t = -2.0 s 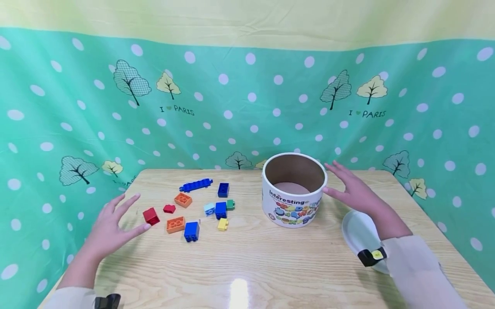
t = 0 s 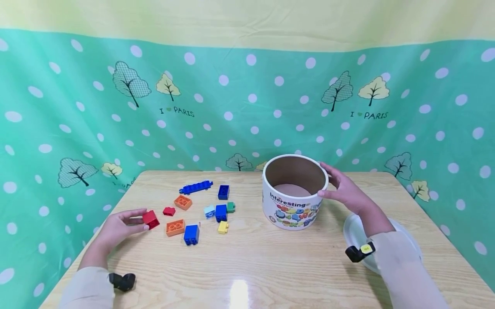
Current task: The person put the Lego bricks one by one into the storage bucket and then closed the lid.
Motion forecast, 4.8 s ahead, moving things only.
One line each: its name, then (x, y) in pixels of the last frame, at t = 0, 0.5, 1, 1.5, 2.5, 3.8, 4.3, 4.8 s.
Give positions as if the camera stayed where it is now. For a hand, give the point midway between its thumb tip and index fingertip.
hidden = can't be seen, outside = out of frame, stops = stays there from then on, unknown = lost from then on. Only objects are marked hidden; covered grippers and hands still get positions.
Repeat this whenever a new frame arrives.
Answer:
large red square brick: (151, 220) (149, 216) (155, 207) (169, 201) (208, 193) (251, 174) (269, 167) (283, 164)
left hand: (141, 219) (139, 216) (146, 208) (160, 203) (200, 194) (246, 174) (266, 168) (279, 162)

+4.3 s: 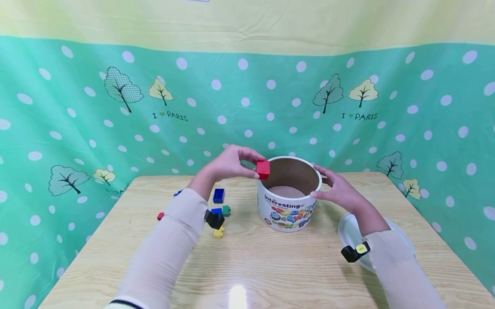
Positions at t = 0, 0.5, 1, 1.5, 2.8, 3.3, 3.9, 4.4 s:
large red square brick: (263, 169) (276, 165) (281, 162) (280, 162) hidden hidden hidden hidden
left hand: (259, 170) (273, 164) (278, 159) (276, 157) (239, 168) (221, 180) (198, 192) (180, 207)

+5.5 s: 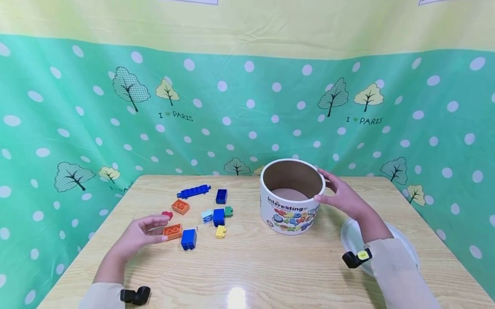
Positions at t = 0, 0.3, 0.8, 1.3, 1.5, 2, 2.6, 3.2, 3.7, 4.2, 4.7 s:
orange rectangular brick: (172, 232) (172, 232) (173, 230) (179, 217) (186, 211) (204, 203) (226, 193) (247, 180) (266, 171) (283, 160) (288, 159)
left hand: (162, 229) (163, 233) (162, 233) (169, 221) (175, 215) (194, 206) (213, 195) (235, 181) (253, 170) (271, 161) (278, 160)

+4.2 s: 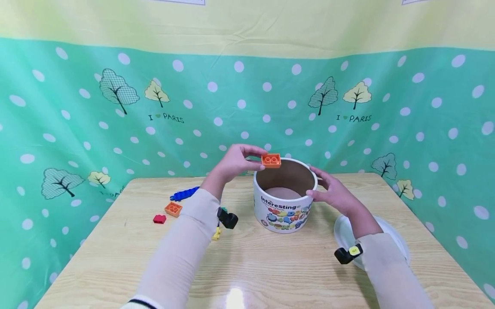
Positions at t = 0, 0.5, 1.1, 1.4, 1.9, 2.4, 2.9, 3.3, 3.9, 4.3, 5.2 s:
orange rectangular brick: (271, 160) (277, 159) (277, 197) stops
left hand: (263, 160) (270, 159) (271, 157) (265, 160) (245, 166) (228, 176) (214, 186) (203, 193) (186, 213) (178, 226) (176, 245)

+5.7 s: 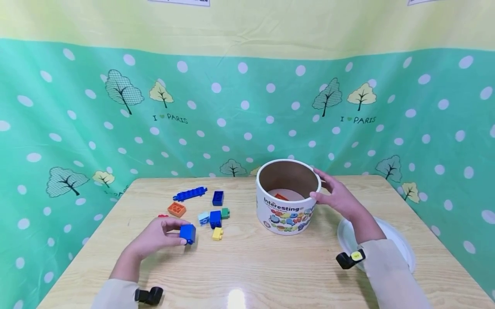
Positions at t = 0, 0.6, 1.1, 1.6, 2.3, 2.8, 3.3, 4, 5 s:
blue square brick: (187, 233) (208, 213) (230, 196) (248, 178) (266, 160) (273, 158) (278, 161) (296, 198) (296, 198)
left hand: (183, 235) (204, 215) (227, 196) (246, 177) (266, 159) (273, 155) (278, 158) (273, 156) (229, 182)

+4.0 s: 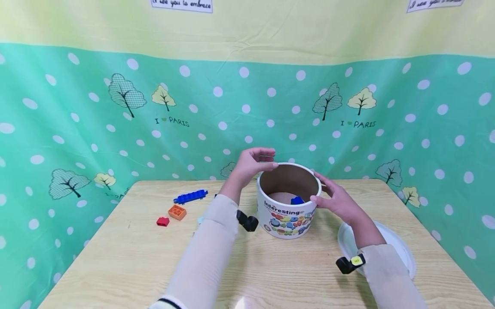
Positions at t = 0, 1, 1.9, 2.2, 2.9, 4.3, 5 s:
small flat red brick: (162, 221) (162, 221) (162, 221) (162, 221) (162, 221) (171, 219) (185, 208)
left hand: (273, 159) (230, 184) (169, 202) (151, 205) (150, 214) (170, 221) (182, 209)

